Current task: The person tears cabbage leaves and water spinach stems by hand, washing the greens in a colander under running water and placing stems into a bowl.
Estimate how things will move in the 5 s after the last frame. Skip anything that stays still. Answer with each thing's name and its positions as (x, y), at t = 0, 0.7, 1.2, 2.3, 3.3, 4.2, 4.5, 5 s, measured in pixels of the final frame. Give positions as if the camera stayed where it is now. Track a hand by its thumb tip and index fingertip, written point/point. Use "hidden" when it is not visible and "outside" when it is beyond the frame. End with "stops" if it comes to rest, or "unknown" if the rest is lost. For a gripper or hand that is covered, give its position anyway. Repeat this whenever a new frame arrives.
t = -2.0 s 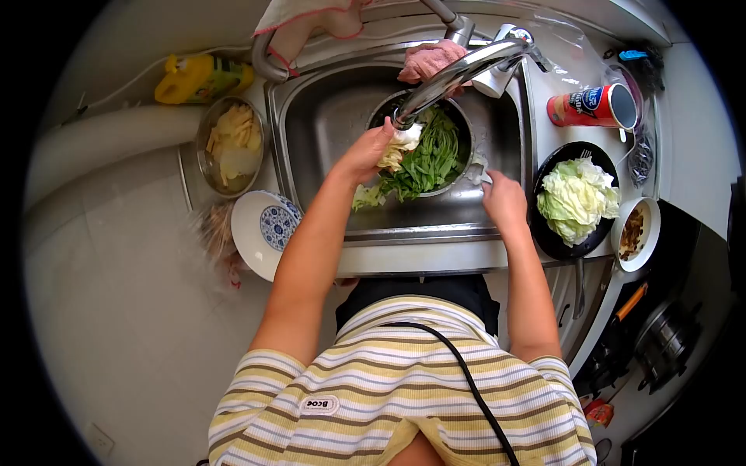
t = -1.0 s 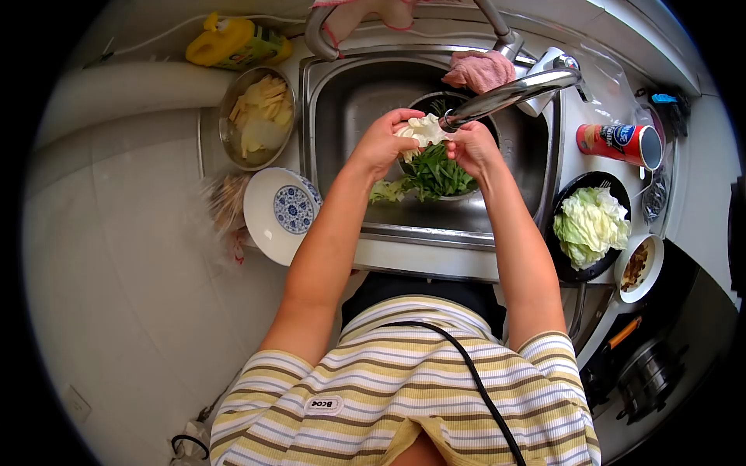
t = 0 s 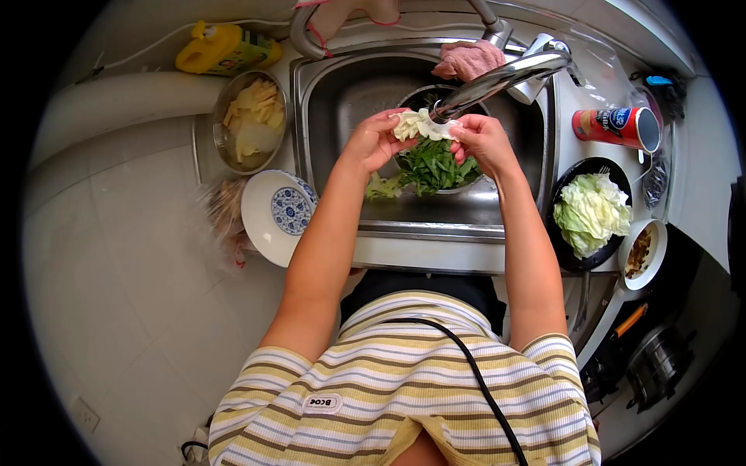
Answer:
pale cabbage leaf: (421, 126) (409, 102) (423, 103) (470, 163) hidden hidden hidden hidden
small pale cabbage leaf: hidden (407, 137) (407, 137) (434, 126) (430, 137) (422, 123) (421, 128) (464, 155)
left hand: (401, 117)/(412, 112) (379, 87)/(393, 93) (393, 117)/(398, 116) (428, 113)/(433, 103) (431, 135)/(438, 121) (418, 130)/(420, 111) (396, 126)/(401, 119) (410, 123)/(413, 118)
right hand: (452, 128)/(451, 131) (437, 112)/(434, 113) (440, 130)/(444, 126) (479, 184)/(479, 175) (544, 178)/(540, 173) (431, 127)/(434, 129) (436, 131)/(445, 131) (478, 159)/(482, 156)

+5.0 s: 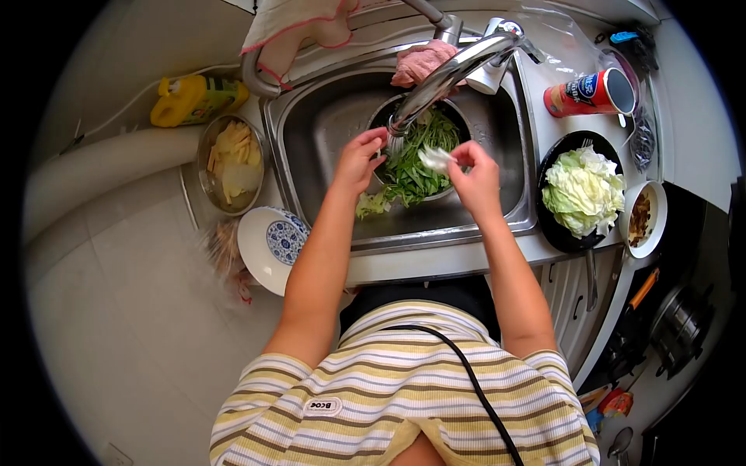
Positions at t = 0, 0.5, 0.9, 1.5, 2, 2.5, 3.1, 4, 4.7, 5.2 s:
small pale cabbage leaf: (436, 160) (613, 220) (599, 219) hidden hidden hidden hidden hidden hidden hidden
water spinach stem: hidden hidden hidden hidden hidden hidden hidden (423, 176) (418, 154) (398, 154)
bunch of water spinach: (420, 158) (435, 154) (423, 157) (418, 154) (425, 159) stops
left hand: (379, 139)/(382, 132) (437, 137)/(411, 125) (387, 150)/(377, 145) (400, 151)/(381, 142) (389, 163)/(386, 155) (417, 163)/(416, 151) (442, 165)/(443, 160) (426, 154)/(433, 161) (383, 122)/(396, 114) (378, 127)/(389, 126)
right hand: (450, 161)/(454, 157) (625, 225)/(628, 220) (617, 225)/(622, 220) (440, 130)/(445, 130) (442, 146)/(443, 149) (478, 190)/(481, 191) (490, 203)/(497, 208) (439, 148)/(442, 148) (485, 147)/(483, 143) (403, 142)/(404, 143)

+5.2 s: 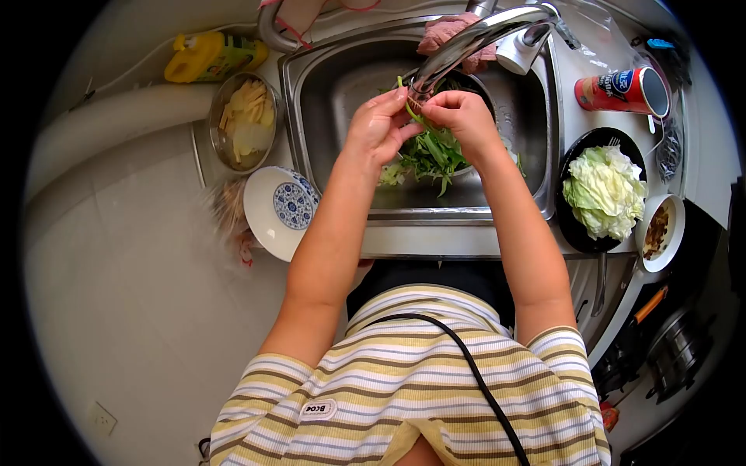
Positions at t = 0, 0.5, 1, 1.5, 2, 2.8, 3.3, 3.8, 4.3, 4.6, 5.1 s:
water spinach stem: (420, 121) (421, 154) (425, 104) (403, 110) (407, 101) (430, 126) (405, 98) (419, 116) (424, 100) (395, 106) (337, 142)
left hand: (402, 90)/(413, 91) (414, 95)/(424, 100) (388, 46)/(398, 51) (360, 77)/(364, 70) (346, 80)/(350, 76) (440, 87)/(444, 99) (411, 94)/(420, 88) (425, 106)/(422, 107) (419, 104)/(421, 106) (379, 101)/(379, 103) (343, 147)/(333, 142)
right hand: (426, 108)/(427, 111) (515, 127)/(516, 129) (516, 157)/(513, 151) (427, 104)/(425, 102) (427, 111)/(423, 114) (470, 126)/(472, 125) (446, 120)/(446, 120) (446, 117)/(449, 113) (450, 105)/(450, 105) (427, 119)/(431, 113) (387, 100)/(400, 103)

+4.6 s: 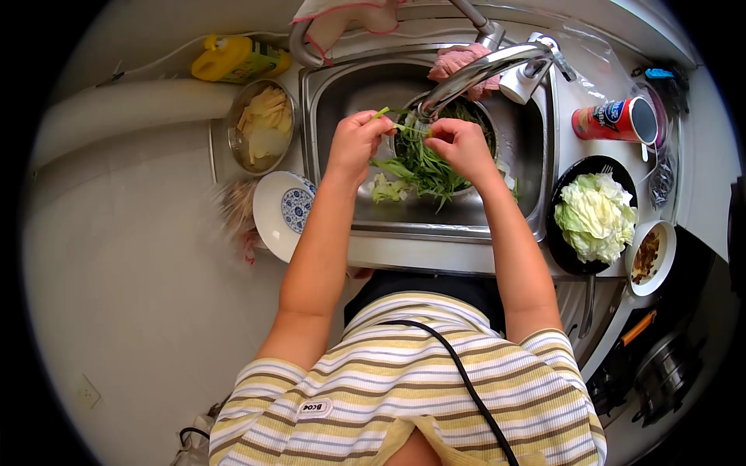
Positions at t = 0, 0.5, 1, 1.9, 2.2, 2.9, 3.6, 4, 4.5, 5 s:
water spinach stem: (401, 127) (347, 155) (356, 140) (395, 146) (413, 143) (449, 169) hidden hidden hidden hidden
leafy water spinach stem: hidden (401, 168) (372, 184) (422, 152) (449, 146) (472, 158) (423, 174) (399, 179) (430, 180) (429, 173)
left hand: (387, 121)/(388, 123) (352, 161)/(343, 155) (373, 141)/(373, 142) (392, 103)/(397, 106) (407, 97)/(408, 101) (440, 87)/(448, 100) (433, 122)/(450, 138) (416, 132)/(421, 147) (460, 140)/(457, 156) (440, 122)/(448, 125)
right hand: (429, 140)/(433, 135) (395, 121)/(406, 124) (382, 137)/(389, 139) (480, 135)/(472, 140) (479, 163)/(476, 175) (503, 192)/(519, 185) (441, 117)/(438, 120) (428, 132)/(427, 135) (462, 135)/(459, 139) (507, 188)/(510, 185)

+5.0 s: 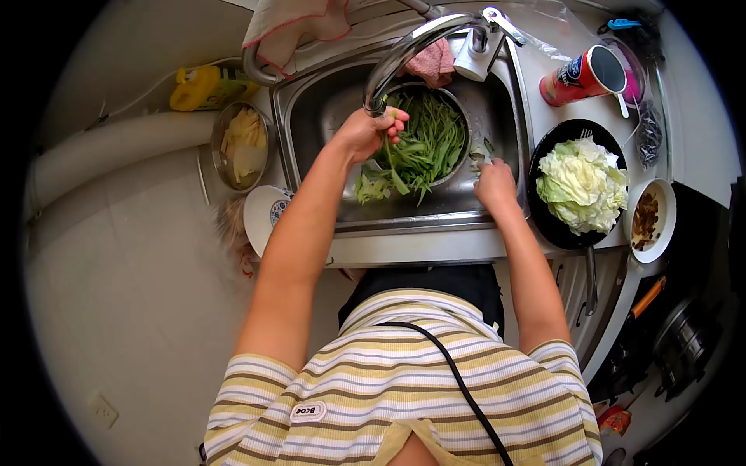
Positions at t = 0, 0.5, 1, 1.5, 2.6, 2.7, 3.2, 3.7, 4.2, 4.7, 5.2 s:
leafy water spinach stem: (393, 165) (391, 134) (384, 120) (340, 131) (283, 239) stops
long-leaved water spinach stem: hidden hidden hidden hidden (369, 135) (372, 128) (342, 157) (329, 176) (329, 165) (326, 144) (300, 154)
left hand: (396, 114)/(405, 115) (390, 106)/(409, 101) (386, 117)/(394, 134) (339, 136)/(353, 145) (355, 149)/(354, 140) (371, 136)/(370, 125) (337, 141)/(329, 140) (314, 149)/(316, 153) (290, 150)/(295, 145) (294, 140)/(295, 139) (272, 154)/(274, 152)
right hand: (482, 169)/(485, 165) (397, 130)/(402, 127) (412, 123)/(416, 122) (396, 121)/(409, 121) (375, 131)/(379, 131) (367, 127)/(371, 127) (339, 115)/(338, 109) (321, 132)/(325, 132) (354, 135)/(343, 125) (345, 154)/(345, 153) (317, 150)/(326, 149)

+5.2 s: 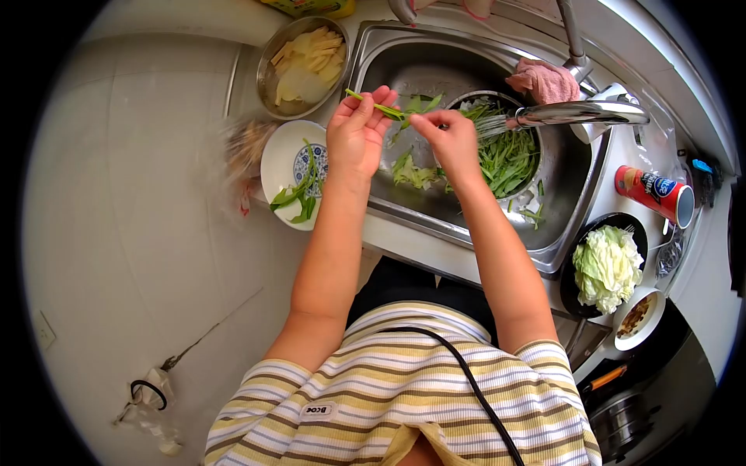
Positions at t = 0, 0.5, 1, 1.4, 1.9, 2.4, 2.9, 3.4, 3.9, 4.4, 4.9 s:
long-leaved water spinach stem: (396, 114) (406, 108) (504, 149) (454, 138) (423, 162) (407, 182) (393, 178) (424, 157) (413, 167) (480, 150) (501, 151)
bunch of water spinach: (499, 151) (499, 151) (499, 151) (493, 157) (479, 156) (484, 152) (481, 142) (479, 144) (474, 149) (481, 147) (481, 147)
left hand: (365, 97)/(367, 95) (339, 95)/(347, 89) (519, 110)/(518, 113) (468, 100)/(468, 108) (422, 124)/(427, 129) (417, 145)/(420, 150) (400, 146)/(405, 150) (415, 125)/(429, 133) (418, 139)/(425, 142) (483, 157)/(483, 151) (500, 158)/(504, 143)
right hand: (417, 119)/(423, 122) (421, 167)/(431, 167) (532, 155)/(524, 159) (477, 126)/(481, 122) (506, 126)/(518, 125) (512, 145)/(521, 130) (453, 144)/(473, 118) (479, 146)/(486, 147) (475, 131)/(480, 130) (507, 131)/(508, 137) (523, 134)/(523, 136)

